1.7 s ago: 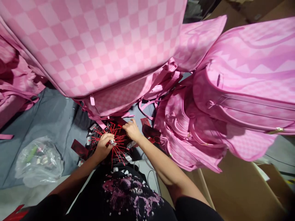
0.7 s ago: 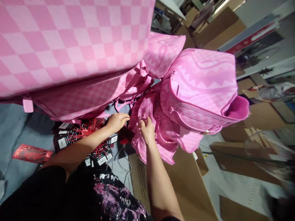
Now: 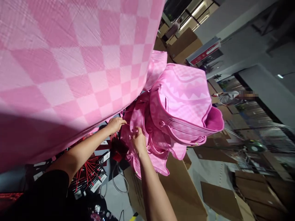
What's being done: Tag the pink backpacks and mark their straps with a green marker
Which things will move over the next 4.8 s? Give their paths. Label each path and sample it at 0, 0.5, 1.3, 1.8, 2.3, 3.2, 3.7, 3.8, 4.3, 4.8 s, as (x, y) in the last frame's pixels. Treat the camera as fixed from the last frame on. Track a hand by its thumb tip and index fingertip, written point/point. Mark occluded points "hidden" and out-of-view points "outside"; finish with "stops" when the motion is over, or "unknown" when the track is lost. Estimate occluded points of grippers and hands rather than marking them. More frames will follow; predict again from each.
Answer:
black hang tag with red string: (119, 148) (119, 147) (122, 140) (124, 135) (125, 138) (125, 144) (126, 144) (126, 145) stops
left hand: (124, 124)/(127, 125) (127, 125)/(131, 128) (129, 131)/(130, 129) (127, 128)/(128, 128) (133, 130)/(133, 132) (127, 133)/(128, 136) (129, 134)/(129, 136) (130, 135)/(130, 136) stops
right hand: (135, 136)/(135, 127) (139, 133)/(138, 132) (145, 137)/(142, 136) (134, 132)/(131, 132) (136, 131)/(134, 133) (134, 138)/(131, 137) (134, 138)/(132, 137) (134, 137)/(132, 136) (135, 137)/(135, 135) (137, 136)/(136, 137)

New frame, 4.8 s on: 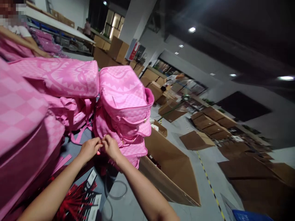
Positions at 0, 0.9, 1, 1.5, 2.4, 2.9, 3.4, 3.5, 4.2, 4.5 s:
bunch of hang tags with red strings: (76, 200) (76, 200) (76, 200) (76, 200) (65, 219) outside (78, 212) stops
black hang tag with red string: (100, 157) (101, 158) (100, 159) (100, 161) (97, 149) (97, 149) (97, 149) hidden hidden hidden
black hang tag with red string: hidden hidden hidden hidden hidden (88, 192) (101, 184) (101, 168) hidden hidden
left hand: (101, 145)/(101, 147) (101, 146)/(101, 146) (101, 146)/(102, 147) (101, 146)/(103, 145) (61, 187)/(58, 178) (50, 196)/(44, 188) (99, 164)/(102, 163) (102, 143)/(104, 140) (111, 125)/(112, 126) (113, 126)/(114, 126)
right hand: (105, 142)/(104, 143) (104, 143)/(103, 143) (104, 143)/(104, 143) (104, 144)/(105, 144) (78, 200)/(76, 201) (92, 195)/(92, 200) (106, 161)/(103, 160) (117, 136)/(115, 134) (120, 131)/(116, 135) (119, 130)/(118, 130)

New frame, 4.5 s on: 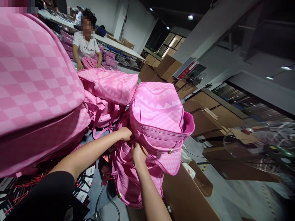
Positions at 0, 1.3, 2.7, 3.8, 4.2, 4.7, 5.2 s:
black hang tag with red string: hidden (116, 139) (112, 134) (112, 134) (112, 135) (110, 141) (107, 149)
left hand: (129, 138)/(130, 138) (135, 142)/(134, 143) (129, 142)/(128, 143) (129, 141)/(128, 143) (130, 142)/(129, 143) stops

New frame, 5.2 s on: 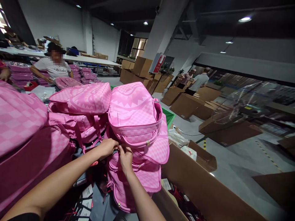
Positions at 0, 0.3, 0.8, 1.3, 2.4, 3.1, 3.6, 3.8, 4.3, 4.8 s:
bunch of hang tags with red strings: (76, 203) (76, 203) (76, 203) (76, 203) (76, 203) outside outside outside outside outside
black hang tag with red string: (95, 162) (94, 163) hidden hidden hidden (106, 140) stops
black hang tag with red string: hidden hidden hidden hidden hidden hidden (88, 182) (78, 214) (82, 183) (107, 146)
left hand: (116, 147)/(116, 149) (116, 147)/(117, 149) (115, 148)/(116, 149) (116, 147)/(116, 149) (116, 144)/(117, 144) (30, 220)/(33, 209) (37, 212)/(37, 210) (36, 214)/(33, 203) (84, 161)/(88, 161) (103, 141)/(110, 139)
right hand: (120, 146)/(119, 146) (121, 146)/(119, 146) (121, 146)/(119, 147) (120, 146)/(120, 147) (121, 146)/(120, 146) (61, 201)/(52, 204) (70, 202)/(71, 204) (75, 192)/(76, 193) (104, 156)/(109, 144) (119, 144)/(117, 138)

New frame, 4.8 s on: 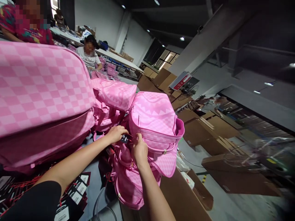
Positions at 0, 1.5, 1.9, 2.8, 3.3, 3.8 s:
black hang tag with red string: (124, 139) (125, 143) (130, 139) (123, 144) (127, 146) (129, 146)
left hand: (122, 134)/(128, 135) (131, 135)/(129, 135) (133, 133)/(130, 133) (119, 132)/(121, 133) (134, 137)/(132, 138) (133, 140)/(135, 143)
right hand: (137, 141)/(135, 136) (141, 137)/(136, 132) (142, 138)/(136, 136) (140, 133)/(140, 136) (141, 133)/(140, 135) (138, 139)/(136, 144)

